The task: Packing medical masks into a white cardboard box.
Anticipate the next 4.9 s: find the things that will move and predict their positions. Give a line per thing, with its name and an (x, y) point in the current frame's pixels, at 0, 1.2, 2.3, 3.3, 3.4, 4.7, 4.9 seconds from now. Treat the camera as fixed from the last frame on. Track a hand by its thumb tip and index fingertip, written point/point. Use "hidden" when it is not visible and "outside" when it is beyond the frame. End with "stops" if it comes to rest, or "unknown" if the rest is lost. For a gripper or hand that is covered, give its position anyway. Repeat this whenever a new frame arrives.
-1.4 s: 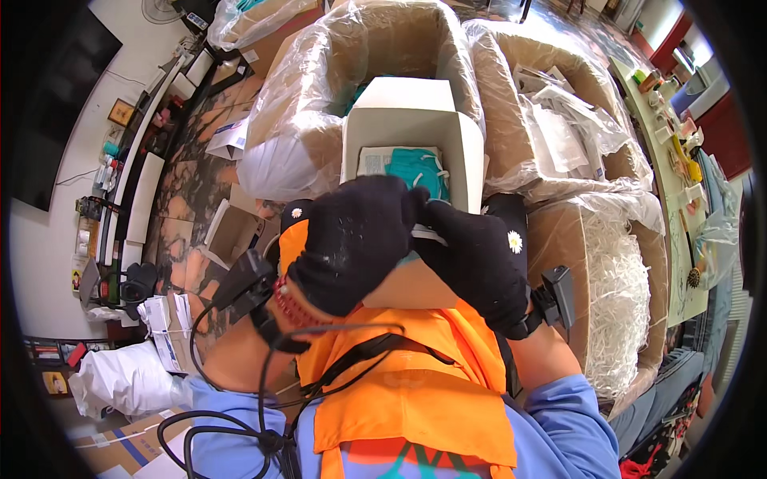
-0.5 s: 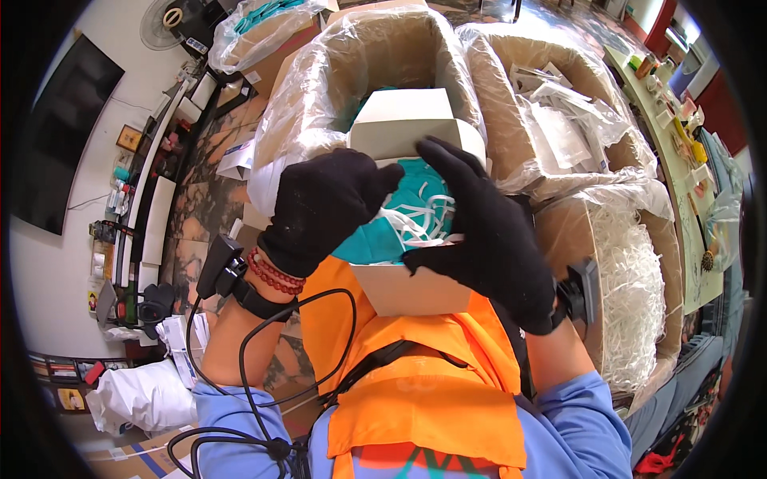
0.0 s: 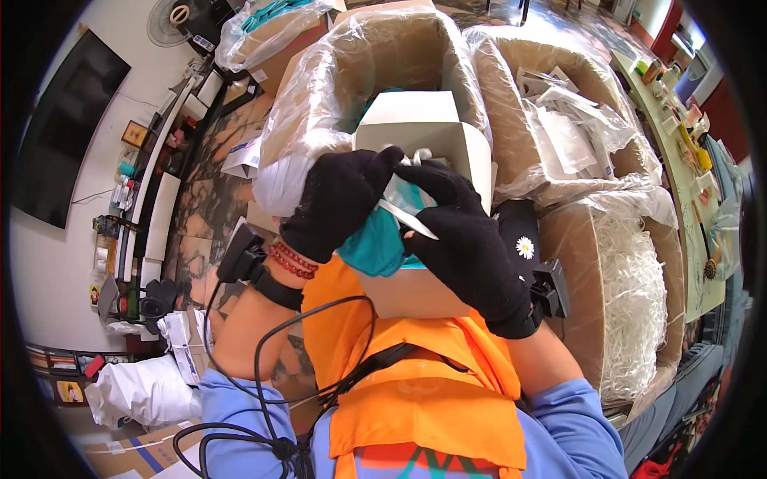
stack of teal masks: (378, 237) (378, 249) (403, 247) (406, 185) (437, 158) hidden hidden
stack of teal masks: hidden hidden hidden hidden (416, 219) (428, 223) (435, 220)
bunch of white mask straps: (407, 216) hidden (424, 198) hidden hidden hidden hidden
left hand: (396, 164)/(382, 176) (399, 176)/(413, 194) (425, 183)/(428, 150) (379, 121)/(396, 142) (418, 156)/(414, 141) (429, 217)/(430, 199) (436, 215)/(436, 195)
right hand: (407, 240)/(408, 222) (396, 246)/(394, 215) (419, 228)/(415, 204) (382, 221)/(409, 196) (445, 166)/(440, 170) (659, 272)/(670, 265) (659, 272)/(665, 251)

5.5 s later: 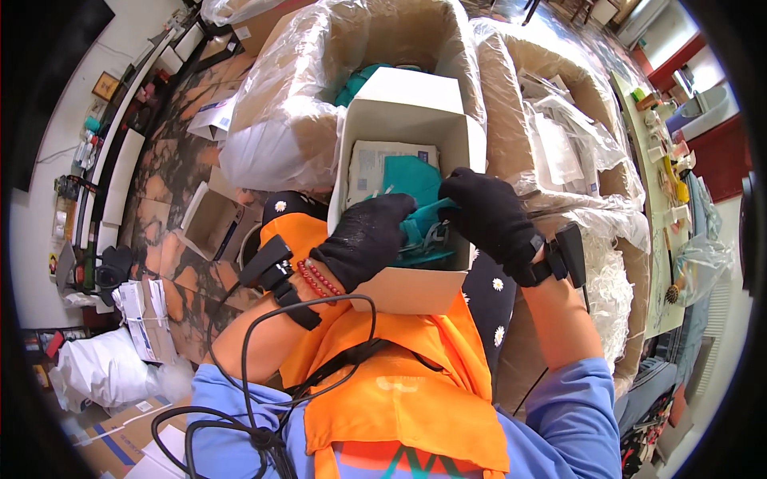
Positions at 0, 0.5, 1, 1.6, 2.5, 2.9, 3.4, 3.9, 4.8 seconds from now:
stack of teal masks: (422, 223) (406, 191) (429, 192) (424, 184) (422, 189) (422, 205) (444, 193) (477, 186) (514, 189)
bunch of white mask straps: (411, 231) (400, 228) (404, 241) (413, 236) (391, 235) (399, 233) (408, 231) (418, 229) (433, 208)
left hand: (409, 234)/(414, 209) (361, 203)/(360, 184) (412, 211)/(421, 176) (425, 196)/(393, 146) (377, 181)/(390, 159) (407, 203)/(405, 168) (431, 211)/(425, 168) (397, 209)/(393, 193) (362, 228)/(377, 239)
right hand: (448, 218)/(445, 195) (478, 165)/(480, 151) (447, 211)/(445, 186) (454, 205)/(463, 173) (453, 214)/(459, 175) (451, 210)/(485, 136) (440, 217)/(446, 186) (484, 188)/(479, 179) (542, 178)/(523, 169)

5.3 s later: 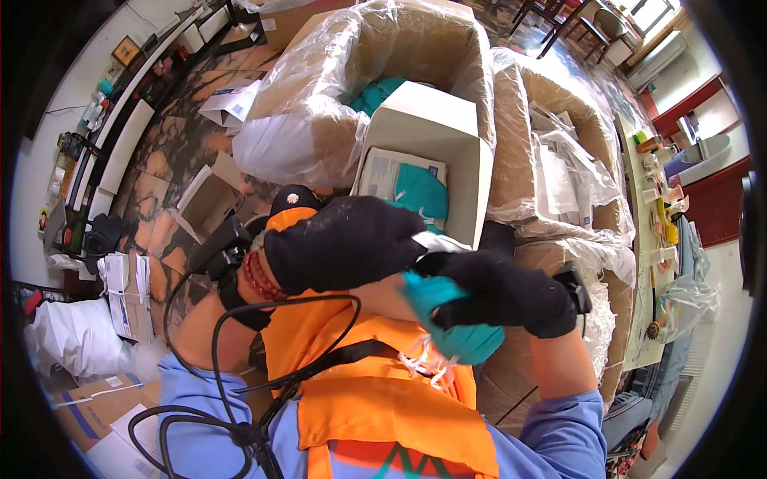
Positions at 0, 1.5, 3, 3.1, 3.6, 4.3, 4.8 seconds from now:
stack of teal masks: (453, 319) (510, 279) (593, 309) (629, 285) (557, 174) (553, 157) (565, 156)
bunch of white mask straps: (434, 244) (448, 307) (527, 386) (565, 338) (438, 223) (450, 211) (470, 216)
left hand: (409, 258)/(408, 246) (430, 281)/(435, 289) (321, 316)/(322, 320) (253, 259)/(258, 264) (258, 253)/(259, 246) (423, 267)/(442, 215) (441, 243)/(451, 259)
right hand: (440, 322)/(426, 292) (504, 268)/(500, 219) (576, 310)/(562, 290) (621, 276)/(615, 253) (585, 188)/(586, 135) (576, 167)/(586, 113) (585, 160)/(587, 121)

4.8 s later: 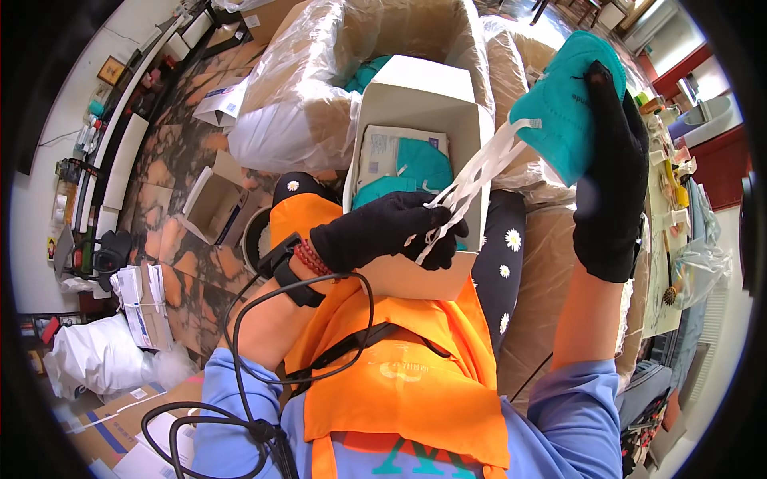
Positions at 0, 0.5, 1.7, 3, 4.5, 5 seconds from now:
stack of teal masks: (567, 108) (576, 109) (499, 297) (512, 185) (443, 242) (409, 221)
bunch of white mask straps: (473, 180) (481, 181) (433, 296) (419, 207) (456, 220) (440, 211)
left hand: (446, 211)/(458, 228) (445, 221)/(461, 233) (433, 323)/(458, 308) (255, 217)/(257, 214) (437, 220)/(444, 206) (429, 163)/(407, 170)
right hand: (589, 109)/(585, 69) (604, 102)/(595, 76) (502, 303)/(469, 280) (541, 170)/(527, 160) (440, 247)/(446, 229) (458, 243)/(467, 242)

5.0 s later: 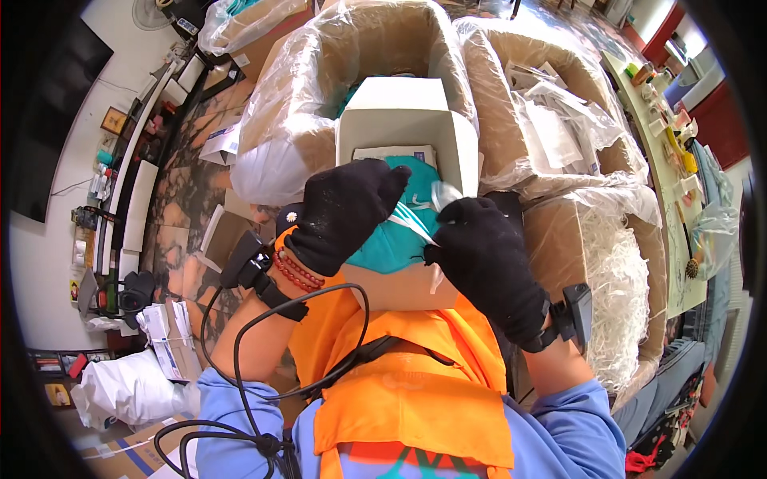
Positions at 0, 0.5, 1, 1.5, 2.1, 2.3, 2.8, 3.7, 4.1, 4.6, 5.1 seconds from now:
stack of teal masks: (388, 237) (366, 213) (349, 210) (375, 238) (366, 154) (389, 176) (386, 216) (403, 237) (388, 246) (392, 221) (397, 231)
bunch of white mask straps: (417, 223) (413, 221) (390, 217) (408, 211) (427, 228) (475, 216) (432, 242) (423, 196) (464, 174) (446, 204) (447, 210)
left hand: (400, 180)/(382, 189) (372, 144)/(348, 156) (364, 133)/(343, 150) (424, 170)/(421, 156) (352, 94)/(347, 90) (365, 113)/(377, 91) (380, 149)/(393, 125) (409, 163)/(404, 167) (400, 139)/(404, 172) (392, 183)/(397, 167) (407, 167)/(395, 162)
right hand: (437, 252)/(447, 249) (458, 245)/(476, 214) (409, 264)/(409, 245) (387, 213)/(380, 228) (396, 321)/(386, 309) (489, 175)/(492, 180) (414, 259)/(407, 243) (413, 231)/(424, 227) (419, 211)/(424, 175) (413, 230)/(416, 213) (441, 235)/(445, 219)

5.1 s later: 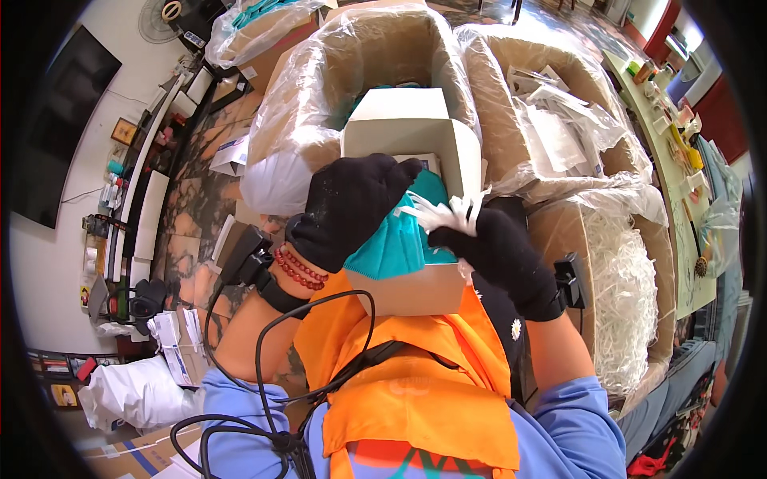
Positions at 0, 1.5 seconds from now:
stack of teal masks: (398, 237) (384, 40)
bunch of white mask straps: (446, 216) (565, 187)
left hand: (406, 175)/(394, 171) (361, 68)/(363, 55)
right hand: (441, 240)/(445, 224) (590, 152)/(583, 167)

